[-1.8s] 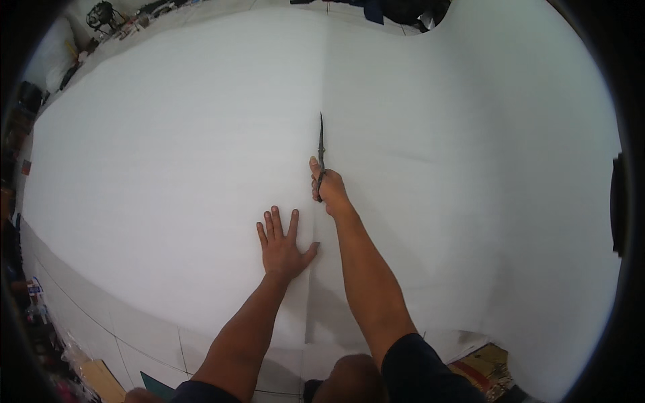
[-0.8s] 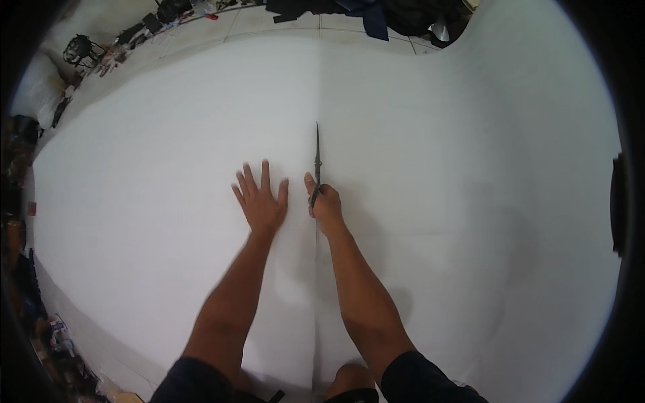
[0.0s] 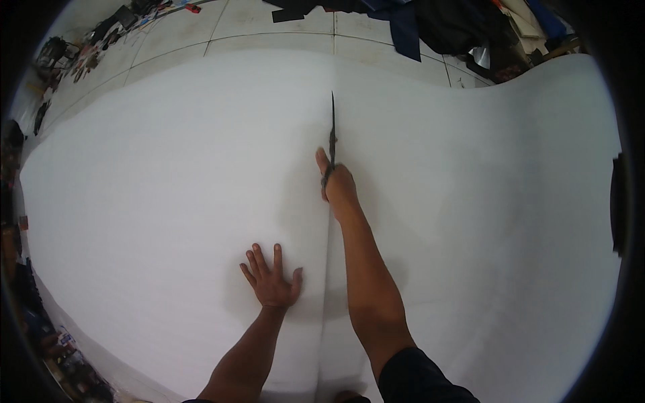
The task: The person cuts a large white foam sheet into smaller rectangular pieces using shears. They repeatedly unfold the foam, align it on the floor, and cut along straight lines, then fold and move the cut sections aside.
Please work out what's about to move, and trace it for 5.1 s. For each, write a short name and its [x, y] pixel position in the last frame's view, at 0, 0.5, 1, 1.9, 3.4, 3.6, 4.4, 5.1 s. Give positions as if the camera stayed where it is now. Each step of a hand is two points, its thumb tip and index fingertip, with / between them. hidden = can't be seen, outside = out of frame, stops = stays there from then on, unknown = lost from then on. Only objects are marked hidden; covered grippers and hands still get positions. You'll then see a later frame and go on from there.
black shears: [333, 146] [319, 106] [380, 248] hidden hidden hidden hidden hidden
left hand: [293, 275]/[270, 252] [296, 273]/[274, 251] [293, 264]/[272, 242] outside unknown
right hand: [315, 163]/[325, 188] [321, 114]/[328, 143] [346, 169]/[356, 181] outside outside [72, 365]/[73, 359] [40, 325]/[43, 326] unknown

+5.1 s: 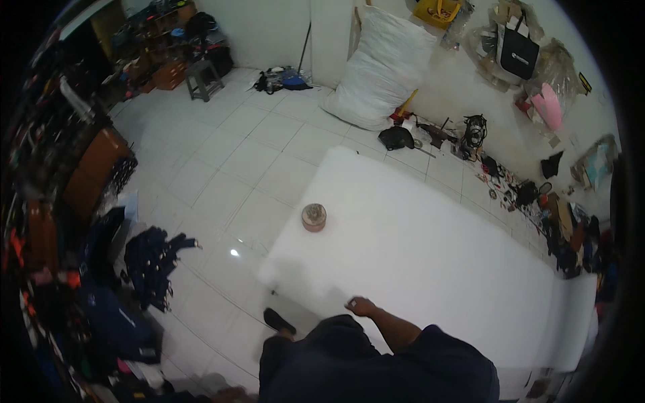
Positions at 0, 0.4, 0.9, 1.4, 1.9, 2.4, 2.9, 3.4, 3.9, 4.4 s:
rectangular white foam sheet: [438, 252] [438, 252] [438, 252] [438, 252] [373, 183] [365, 213] [433, 287] stops
left hand: [261, 382]/[262, 385] [160, 213]/[160, 218] [210, 164]/[207, 168] [285, 112]/[281, 116] [332, 145]/[327, 153] [331, 158]/[329, 151] [274, 137]/[279, 138] [300, 143]/[305, 140] [281, 195]/[285, 190] [383, 387]/[388, 381]
right hand: [340, 308]/[346, 305] [305, 290]/[313, 297] [276, 178]/[282, 187] [261, 139]/[265, 147] [264, 143]/[264, 146] [267, 143]/[266, 146] [257, 148]/[256, 152] [184, 219]/[180, 221] [208, 325]/[207, 326] [230, 358]/[226, 356]

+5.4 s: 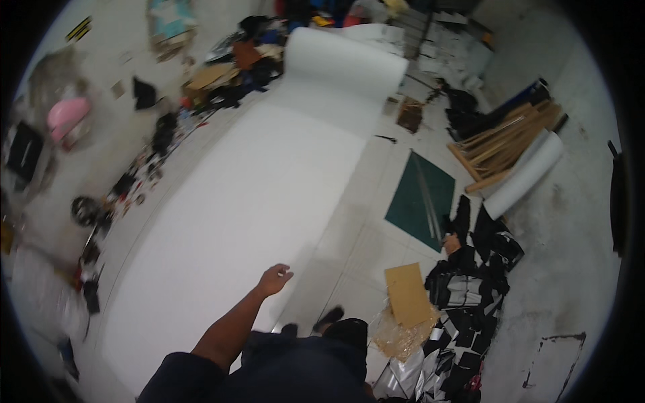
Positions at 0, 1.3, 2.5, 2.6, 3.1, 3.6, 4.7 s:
long white foam roll: [341, 79] [341, 79] [349, 56] [349, 55] [333, 56] [310, 59] [233, 158]
left hand: [294, 274]/[289, 268] [368, 138]/[365, 144] [368, 62]/[358, 65] [366, 68]/[356, 68] [368, 80]/[359, 78] [409, 287]/[408, 298] outside
right hand: [359, 383]/[360, 385] [383, 130]/[381, 130] [378, 80]/[371, 77] [382, 86]/[371, 85] [334, 70]/[330, 69] [296, 72]/[297, 74] [142, 219]/[150, 209]

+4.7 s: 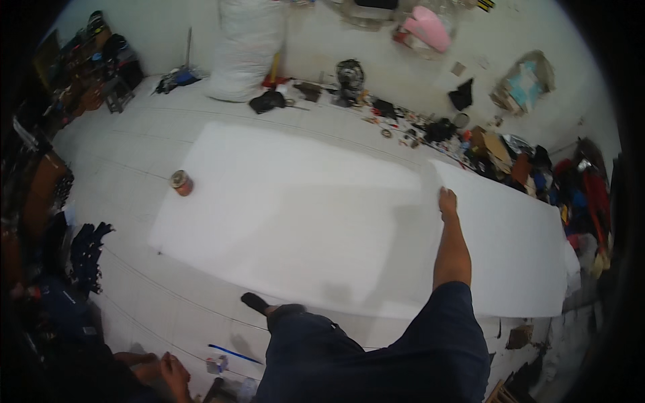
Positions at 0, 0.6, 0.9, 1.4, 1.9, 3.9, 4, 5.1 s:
long white foam roll: [499, 247] [414, 219] [329, 187] [230, 140] [197, 117] [203, 183] [203, 183] [192, 194]
red tin can: [181, 183] [181, 183] [181, 183] [181, 183] hidden [155, 176] [156, 177] [159, 180]
left hand: [177, 361]/[178, 358] [126, 315]/[128, 320] [69, 208]/[69, 207] [93, 169]/[94, 170] [141, 123]/[144, 123] [194, 166]/[197, 166] stops
right hand: [444, 189]/[448, 191] [328, 157]/[340, 161] [271, 149]/[285, 156] [201, 124]/[211, 131] [151, 132]/[155, 133] [157, 176]/[157, 181] [156, 177]/[156, 181] [157, 243]/[152, 254]

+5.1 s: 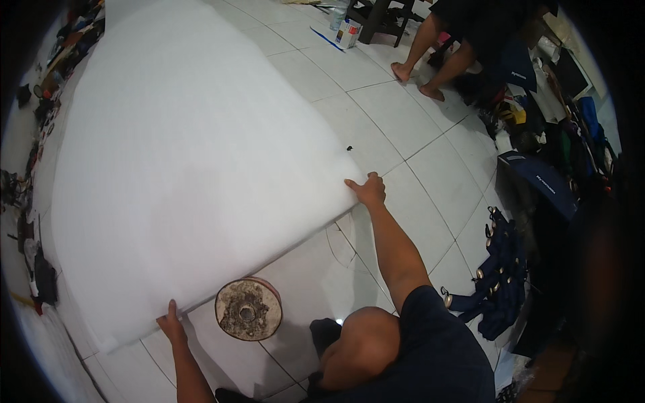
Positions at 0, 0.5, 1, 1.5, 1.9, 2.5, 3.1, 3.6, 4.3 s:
long white foam roll: [186, 161] [193, 179] [159, 212] [173, 211] [197, 198] [210, 163] [202, 199] [148, 124] [148, 124]
red tin can: [249, 308] [249, 308] [249, 308] [249, 308] [249, 308] [249, 308] [249, 308] [242, 310] [190, 261]
left hand: [171, 301]/[164, 300] [166, 298]/[163, 303] [100, 326]/[94, 340] [202, 312]/[182, 282] [197, 313]/[180, 287] [191, 310]/[176, 286] [195, 309]/[179, 286] [202, 308]/[187, 284] [204, 309]/[190, 286]
right hand: [348, 181]/[371, 176] [361, 176]/[377, 169] [372, 173]/[389, 163] [365, 173]/[380, 166] [366, 173]/[370, 176] [364, 178]/[370, 179] [367, 174]/[370, 175] [254, 326]/[252, 310] [211, 252]/[220, 247]

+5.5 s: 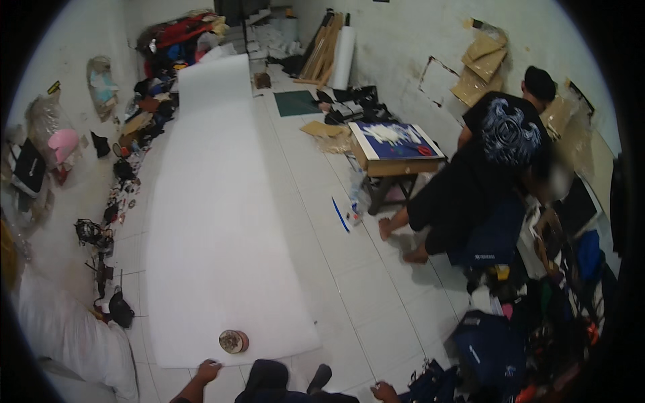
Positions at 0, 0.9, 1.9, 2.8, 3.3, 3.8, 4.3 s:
long white foam roll: [217, 207] [217, 207] [217, 207] [217, 207] [217, 207] [217, 207] [231, 98]
left hand: [222, 365]/[217, 363] [287, 166]/[281, 171] [250, 97]/[246, 101] [244, 85]/[243, 89] [261, 69]/[259, 73] [257, 92]/[258, 95] [243, 106]/[244, 108]
right hand: [371, 387]/[378, 383] [373, 218]/[378, 223] [320, 114]/[323, 116] [268, 73]/[270, 74] [258, 65]/[259, 66] [247, 71]/[249, 72] [238, 78]/[238, 78]

